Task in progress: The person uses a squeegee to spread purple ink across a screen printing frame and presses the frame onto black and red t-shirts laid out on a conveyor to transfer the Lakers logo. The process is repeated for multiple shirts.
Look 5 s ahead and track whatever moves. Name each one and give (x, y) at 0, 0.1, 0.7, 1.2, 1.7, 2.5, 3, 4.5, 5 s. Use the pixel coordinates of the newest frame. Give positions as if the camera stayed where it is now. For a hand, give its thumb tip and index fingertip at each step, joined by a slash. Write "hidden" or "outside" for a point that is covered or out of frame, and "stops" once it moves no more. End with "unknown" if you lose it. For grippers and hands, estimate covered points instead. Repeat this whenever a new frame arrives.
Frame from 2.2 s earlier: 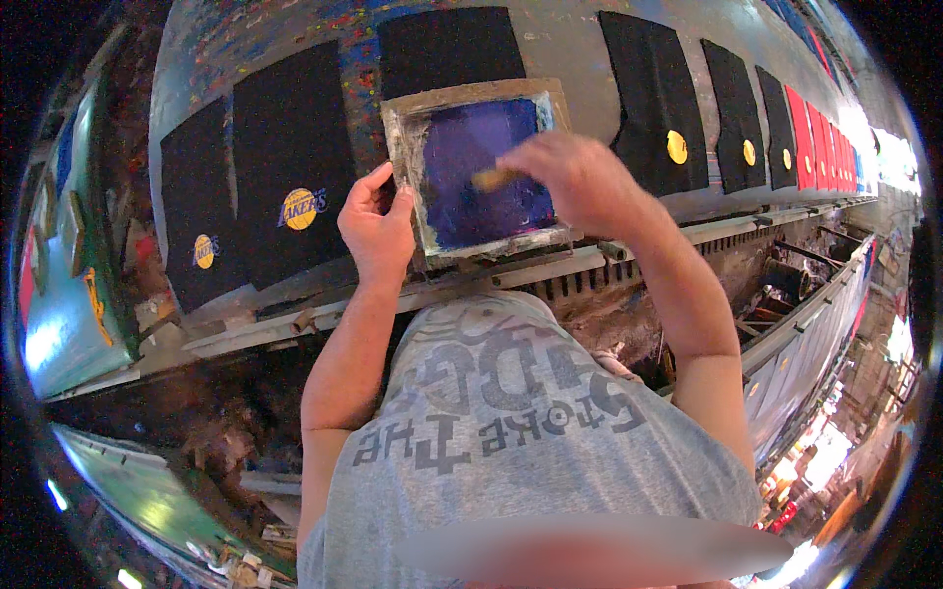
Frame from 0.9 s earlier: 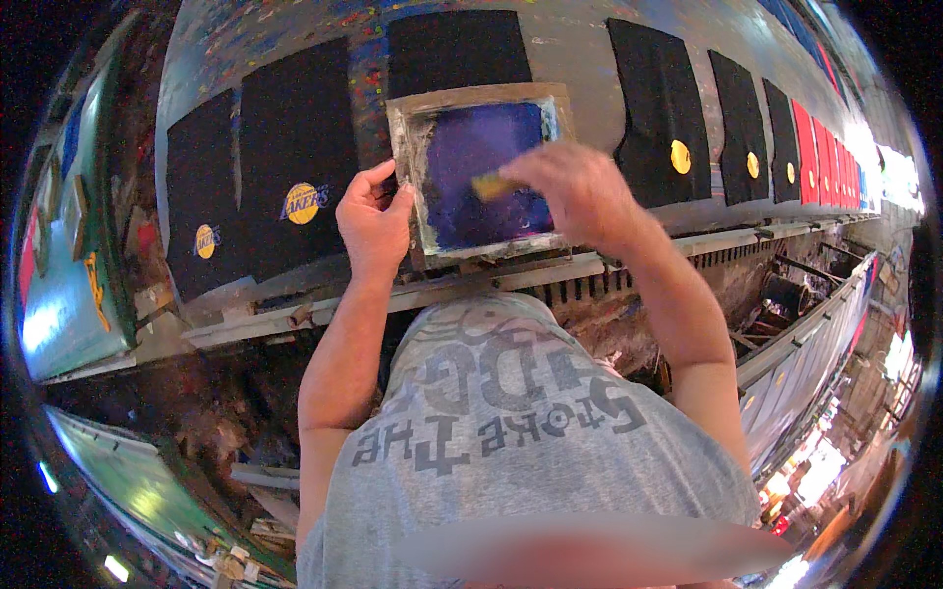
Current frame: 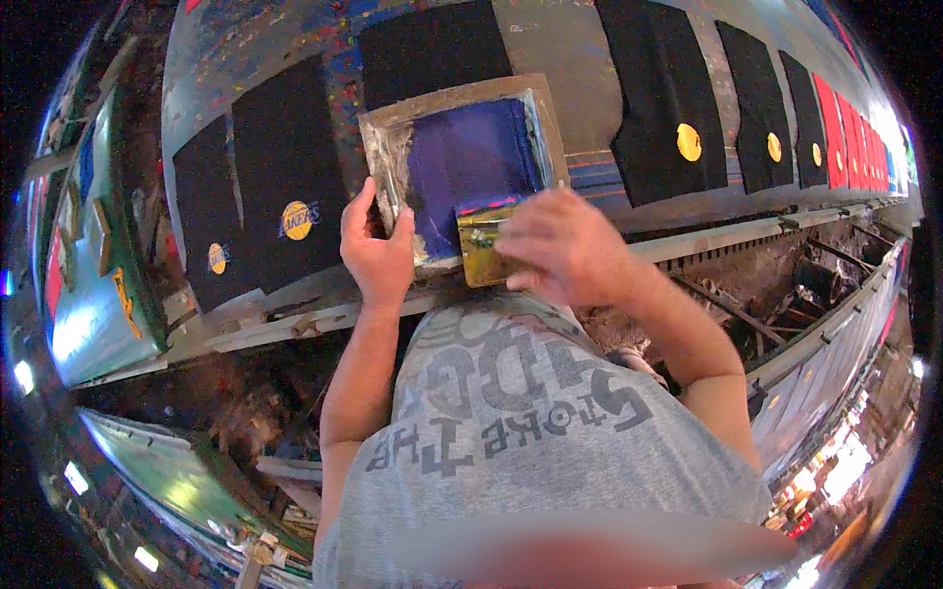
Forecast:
wooden screen printing frame: (466, 174) (462, 175) (463, 177) (248, 245) (145, 318) (140, 291) (260, 208) (420, 153) (683, 139)
yellow squeegee: (495, 244) (502, 246) (509, 253) (315, 334) (180, 351) (183, 322) (419, 287) (557, 256) (713, 213)
left hand: (403, 208)/(373, 181) (402, 209)/(371, 181) (391, 231)/(352, 206) (231, 341)/(197, 329) (164, 389)/(150, 396) (166, 377)/(149, 382) (267, 350)/(214, 359) (369, 278)/(298, 260) (606, 179)/(565, 136)
right hand: (517, 270)/(501, 242) (511, 206)/(501, 167) (440, 62)/(460, 61) (455, 61)/(455, 52) (611, 72)/(610, 49) (695, 81)/(709, 46) (625, 121)/(634, 67) (645, 195)/(656, 127) (765, 220)/(746, 169)

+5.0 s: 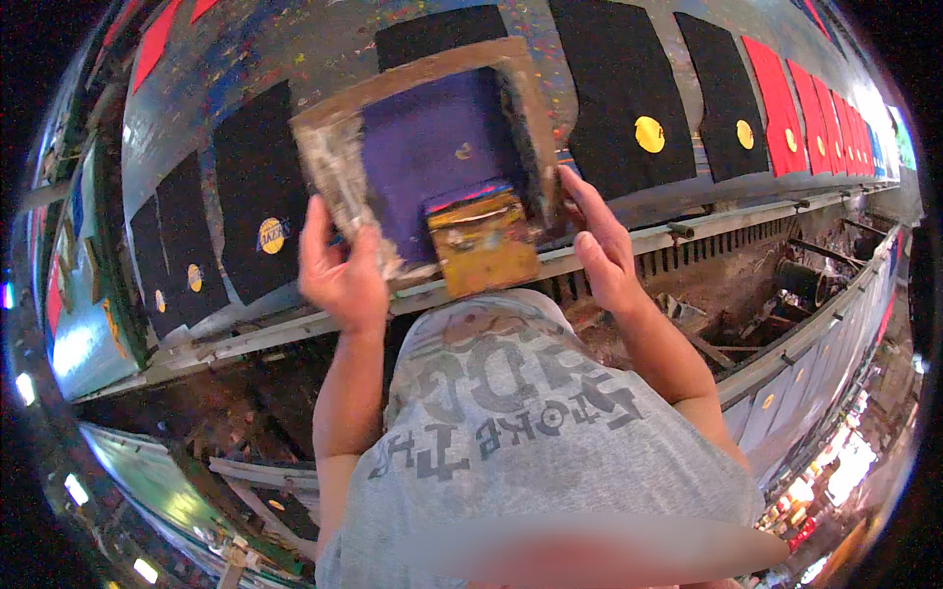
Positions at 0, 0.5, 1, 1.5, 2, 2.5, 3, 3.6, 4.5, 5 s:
wooden screen printing frame: (435, 165) (474, 167) (473, 171) (476, 172) (477, 172) (480, 171) (478, 174) (479, 173) (474, 166) (467, 167)
yellow squeegee: (482, 241) (513, 236) (511, 235) (506, 232) (499, 225) (463, 173) (474, 125) (472, 158) (500, 197) (510, 233)
left hand: (366, 227)/(318, 199) (412, 213)/(379, 184) (412, 211)/(381, 186) (414, 208)/(384, 182) (416, 203)/(391, 179) (407, 195)/(392, 179) (403, 198)/(386, 179) (409, 191)/(391, 168) (400, 192)/(381, 163) (401, 201)/(375, 167)
right hand: (578, 235)/(563, 172) (578, 237)/(587, 175) (573, 244)/(581, 177) (535, 271)/(509, 243) (536, 225)/(507, 210) (503, 184)/(465, 169) (520, 125)/(481, 114) (517, 156)/(480, 147) (537, 200)/(505, 195) (522, 259)/(505, 232)

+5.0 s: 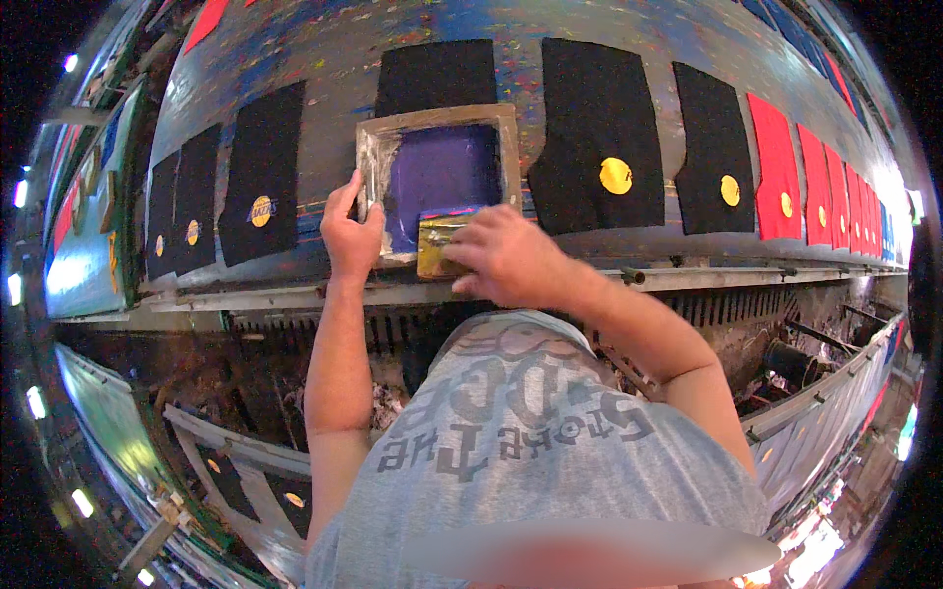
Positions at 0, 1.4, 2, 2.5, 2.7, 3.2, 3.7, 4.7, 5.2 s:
wooden screen printing frame: (439, 186) (410, 170) (483, 172) (611, 184) (610, 183) (595, 188) (602, 189) stops
yellow squeegee: (449, 244) (454, 247) (546, 243) (633, 244) (632, 243) (633, 241) (630, 233) (622, 232) (628, 225)
left hand: (374, 204)/(358, 170) (339, 226)/(306, 205) (420, 221)/(380, 193) (544, 207)/(518, 169) (543, 207)/(518, 168) (539, 206)/(513, 169) (544, 204)/(523, 169) (546, 187)/(533, 159) (545, 187)/(531, 158)
right hand: (461, 273)/(449, 245) (559, 166)/(568, 114) (670, 215)/(654, 170) (692, 278)/(687, 233) (692, 278)/(686, 232) (679, 283)/(685, 238) (654, 264)/(637, 235) (656, 231)/(636, 213) (653, 248)/(637, 226)

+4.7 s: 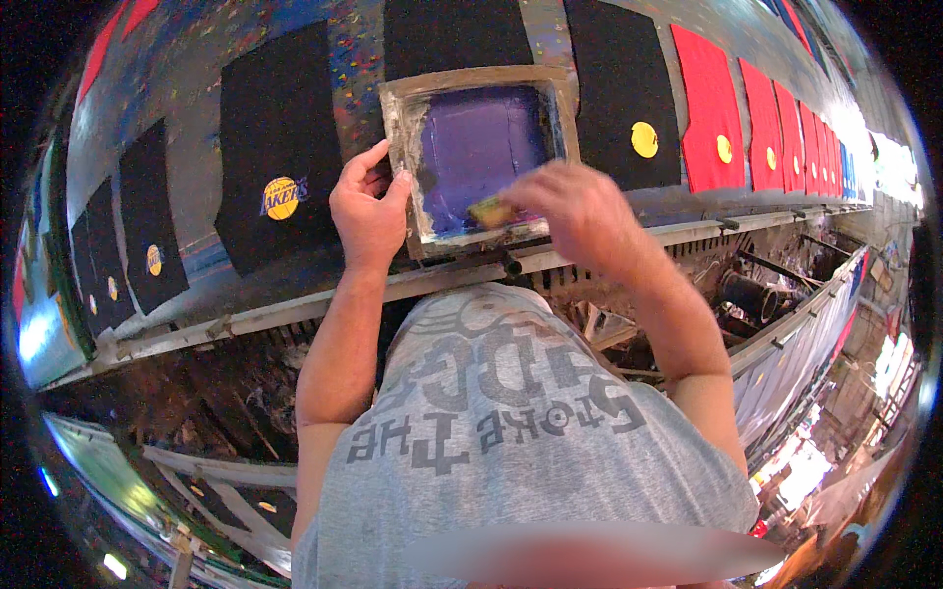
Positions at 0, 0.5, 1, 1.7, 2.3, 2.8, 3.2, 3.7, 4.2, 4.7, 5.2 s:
wooden screen printing frame: (480, 161) (479, 160) (480, 160) (479, 160) (468, 156) (476, 159) (347, 174) (246, 207) (297, 185) (543, 139) (641, 147)
yellow squeegee: (498, 212) (506, 203) (471, 140) (488, 132) (508, 225) (506, 230) (399, 272) (307, 280) (362, 273) (568, 224) (645, 213)
left hand: (406, 173)/(388, 144) (405, 174)/(385, 144) (403, 173)/(385, 144) (401, 174)/(383, 146) (399, 188)/(373, 149) (405, 191)/(373, 158) (274, 245)/(229, 228) (209, 297)/(174, 289) (250, 290)/(201, 279) (487, 192)/(443, 161) (583, 170)/(563, 133)
right hand: (539, 207)/(509, 191) (538, 227)/(511, 206) (512, 154)/(483, 140) (528, 144)/(500, 125) (536, 237)/(523, 207) (455, 53)/(472, 56) (466, 52)/(476, 48) (591, 75)/(610, 38) (610, 99)/(622, 62) (683, 235)/(690, 185) (690, 236)/(702, 191)

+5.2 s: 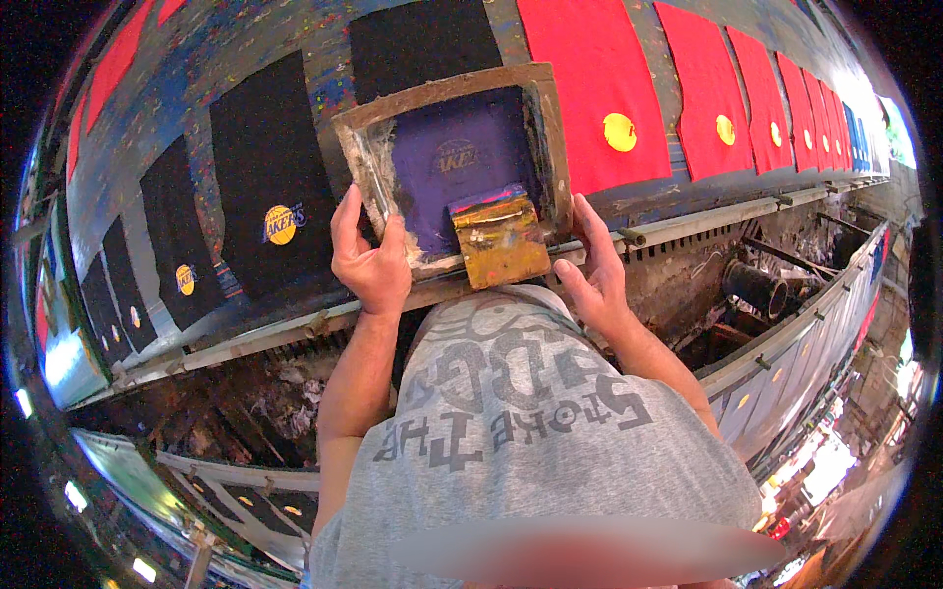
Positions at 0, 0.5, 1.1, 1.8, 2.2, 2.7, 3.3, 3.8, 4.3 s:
yellow squeegee: (500, 240) (500, 237) (492, 231) (433, 127) (481, 236) (477, 171) (440, 157) (462, 120) (494, 232)
left hand: (393, 214)/(354, 184) (397, 207)/(360, 178) (395, 209)/(363, 176) (391, 193)/(373, 166) (391, 191)/(374, 168) (388, 195)/(368, 168) (387, 192)/(369, 170) (386, 191)/(369, 168) (390, 198)/(363, 170)
right hand: (556, 265)/(578, 199) (560, 260)/(580, 189) (527, 272)/(503, 244) (481, 136)/(447, 117) (519, 245)/(486, 226) (517, 181)/(486, 167) (483, 167)/(454, 155) (508, 128)/(479, 112) (522, 257)/(497, 237)

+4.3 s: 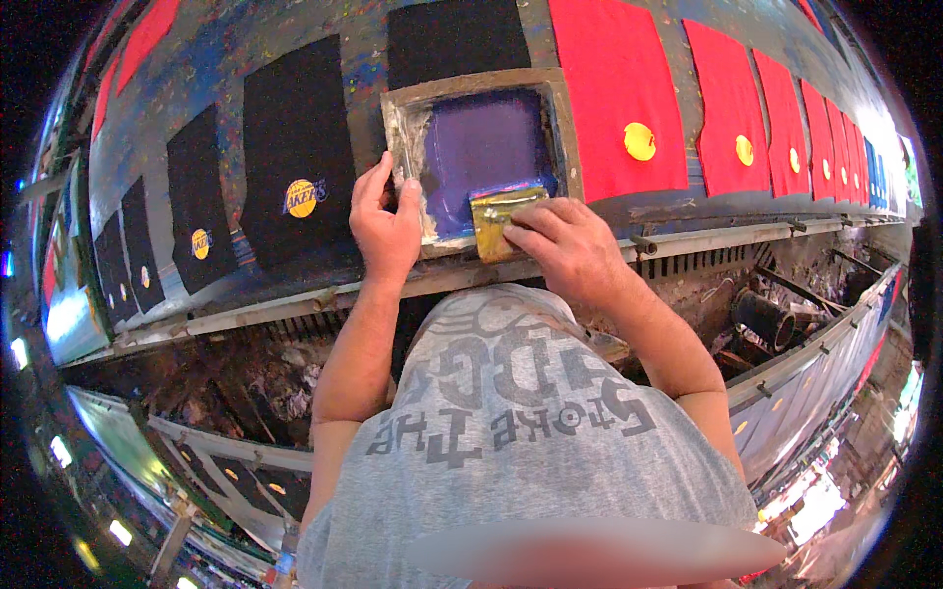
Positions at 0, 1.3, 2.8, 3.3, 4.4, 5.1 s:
wooden screen printing frame: (483, 162) (480, 150) (366, 171) (545, 136) (628, 148) (617, 147)
yellow squeegee: (510, 224) (511, 238) (456, 262) (611, 217) (653, 210) (641, 194)
left hand: (411, 183)/(389, 153) (416, 195)/(384, 168) (320, 273)/(271, 258) (483, 194)/(435, 163) (563, 169)/(533, 129) (560, 157)/(543, 125)
right hand: (535, 252)/(512, 229) (494, 40)/(504, 46) (573, 125)/(585, 70) (705, 193)/(689, 140) (705, 218)/(701, 176) (677, 198)/(660, 179)

